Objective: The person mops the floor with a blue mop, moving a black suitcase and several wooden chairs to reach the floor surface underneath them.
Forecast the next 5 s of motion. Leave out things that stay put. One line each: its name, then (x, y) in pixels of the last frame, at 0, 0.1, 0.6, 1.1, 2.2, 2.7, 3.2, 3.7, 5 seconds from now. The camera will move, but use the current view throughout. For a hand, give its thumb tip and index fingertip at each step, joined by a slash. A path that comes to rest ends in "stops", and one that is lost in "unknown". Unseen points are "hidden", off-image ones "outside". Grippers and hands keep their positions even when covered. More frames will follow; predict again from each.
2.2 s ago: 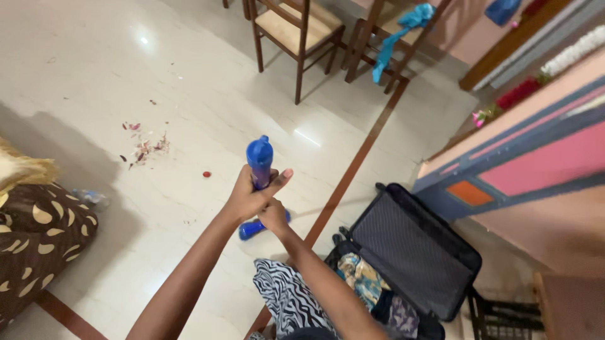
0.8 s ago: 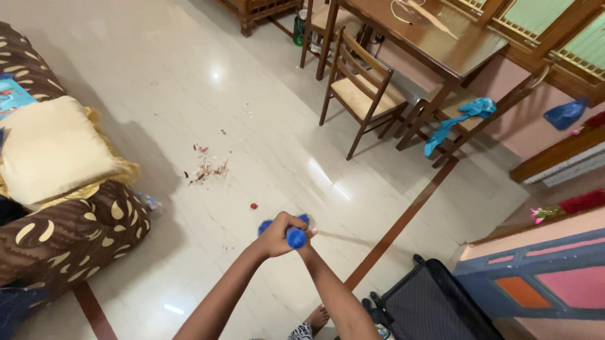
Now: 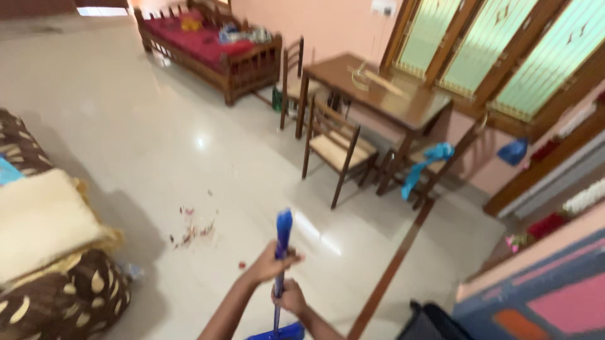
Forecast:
blue long-handled mop: (280, 279) (282, 269) (268, 237) (257, 244) (234, 286) (147, 269) (145, 263) (94, 251) (105, 192)
left hand: (303, 256)/(287, 265) (305, 249)/(285, 257) (292, 196)/(281, 193) (282, 218)/(260, 223) (259, 253)/(227, 274) (166, 268)/(121, 281) (147, 224)/(116, 239) (83, 235)/(39, 260) outside
right hand: (271, 299)/(273, 297) (271, 283)/(273, 281) (259, 259)/(263, 255) (253, 264)/(252, 260) (215, 292)/(210, 280) (152, 272)/(155, 275) (154, 259)/(149, 260) (97, 261)/(117, 263) (155, 242)/(160, 236)

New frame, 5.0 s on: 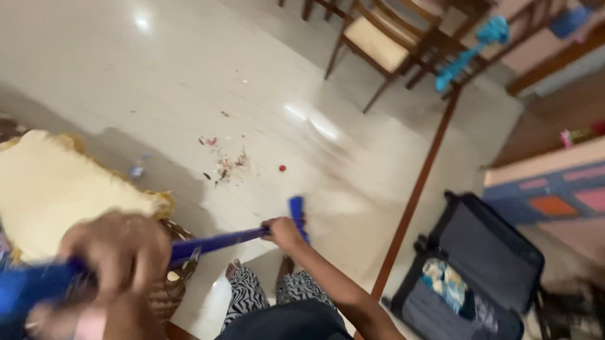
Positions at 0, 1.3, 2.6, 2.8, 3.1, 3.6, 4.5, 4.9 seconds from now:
blue long-handled mop: (232, 239) (279, 163) (395, 179) (412, 161) (431, 175) (420, 123) (495, 176) (489, 206)
left hand: (64, 306)/(99, 297) (321, 120)/(292, 140) (501, 174)/(471, 180) (480, 129)/(448, 133) (468, 139)/(448, 140) (496, 108)/(477, 106) (503, 185)/(497, 184) (499, 215)/(499, 214)
right hand: (261, 240)/(263, 231) (288, 189)/(292, 183) (358, 182)/(359, 177) (392, 187)/(391, 177) (416, 200)/(416, 196) (386, 140)/(386, 138) (456, 213)/(459, 211) (439, 212)/(452, 214)

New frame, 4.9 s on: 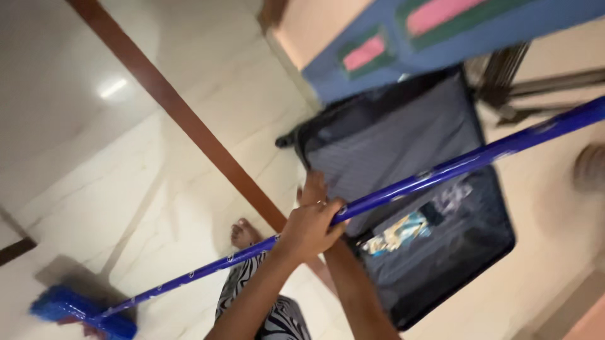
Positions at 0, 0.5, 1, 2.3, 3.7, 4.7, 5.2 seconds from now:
blue long-handled mop: (317, 225) (304, 227) (276, 263) (260, 266) (572, 207) outside hidden
black wheeled suitcase: (406, 198) (399, 182) (444, 230) (466, 250) stops
left hand: (346, 221)/(343, 209) (306, 234)/(303, 224) (279, 276)/(276, 264) (253, 279)/(252, 271) outside unknown
right hand: (294, 185)/(307, 166) (307, 178)/(317, 167) (365, 292)/(374, 288) (414, 296)/(420, 287) (476, 154)/(482, 167) (363, 251)/(378, 255) unknown

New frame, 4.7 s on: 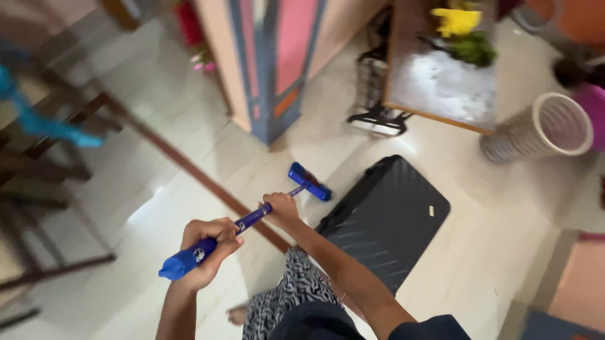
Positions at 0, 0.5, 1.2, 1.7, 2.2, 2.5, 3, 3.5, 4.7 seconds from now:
blue long-handled mop: (253, 218) outside (59, 328) outside outside outside outside outside (141, 288)
left hand: (241, 241)/(215, 251) outside outside outside outside outside outside outside outside
right hand: (258, 207)/(267, 209) outside (116, 277)/(120, 274) outside outside outside outside outside (176, 253)/(178, 247)

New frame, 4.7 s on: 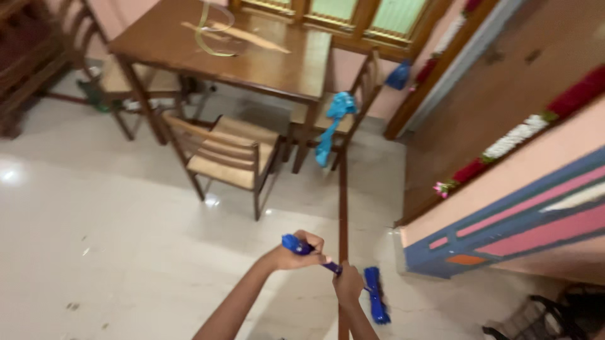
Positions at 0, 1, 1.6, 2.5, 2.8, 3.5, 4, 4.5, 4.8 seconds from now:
blue long-handled mop: (334, 267) (281, 158) (358, 157) (360, 129) (343, 103) (373, 144) (314, 145) (269, 153) (280, 146)
left hand: (326, 258)/(305, 255) (311, 117)/(296, 122) (365, 132)/(347, 130) (376, 113)/(367, 114) (375, 66)/(362, 70) (382, 132)/(374, 136) (344, 113)/(333, 117) (320, 112)/(306, 116) (326, 85)/(306, 92)
right hand: (334, 269)/(341, 267) (265, 173)/(271, 166) (353, 173)/(358, 179) (352, 145)/(356, 142) (327, 130)/(330, 128) (365, 159)/(368, 154) (298, 168)/(301, 169) (248, 174)/(249, 161) (263, 165)/(265, 159)

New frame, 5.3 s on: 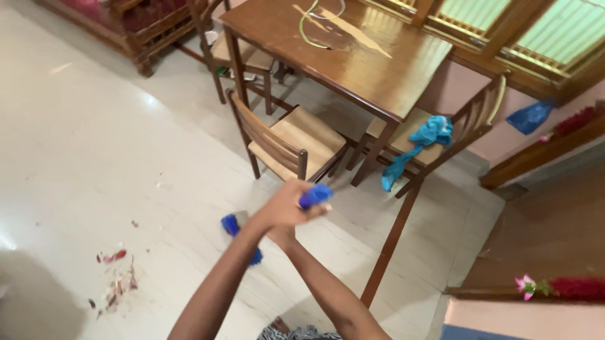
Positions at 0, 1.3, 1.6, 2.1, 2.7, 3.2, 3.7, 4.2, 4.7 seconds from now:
blue long-handled mop: (274, 222) (419, 173) (420, 161) (409, 160) (396, 178) (400, 184) (398, 201) (391, 235) (395, 271)
wooden chair with blue cloth: (427, 137) (427, 137) (427, 137) (427, 131) (414, 130) (422, 156) (434, 198) (432, 214) (436, 244)
left hand: (332, 209)/(314, 211) (438, 169)/(426, 172) (437, 159)/(426, 162) (417, 158)/(410, 160) (407, 175)/(403, 175) (414, 182)/(407, 182) (414, 201)/(406, 202) (404, 240)/(398, 237) (406, 278)/(401, 276)
right hand: (257, 220)/(263, 206) (448, 195)/(457, 187) (460, 179)/(466, 172) (470, 140)/(467, 136) (462, 148)/(457, 142) (441, 179)/(437, 175) (432, 224)/(435, 216) (434, 263)/(437, 252) (435, 318)/(438, 304)

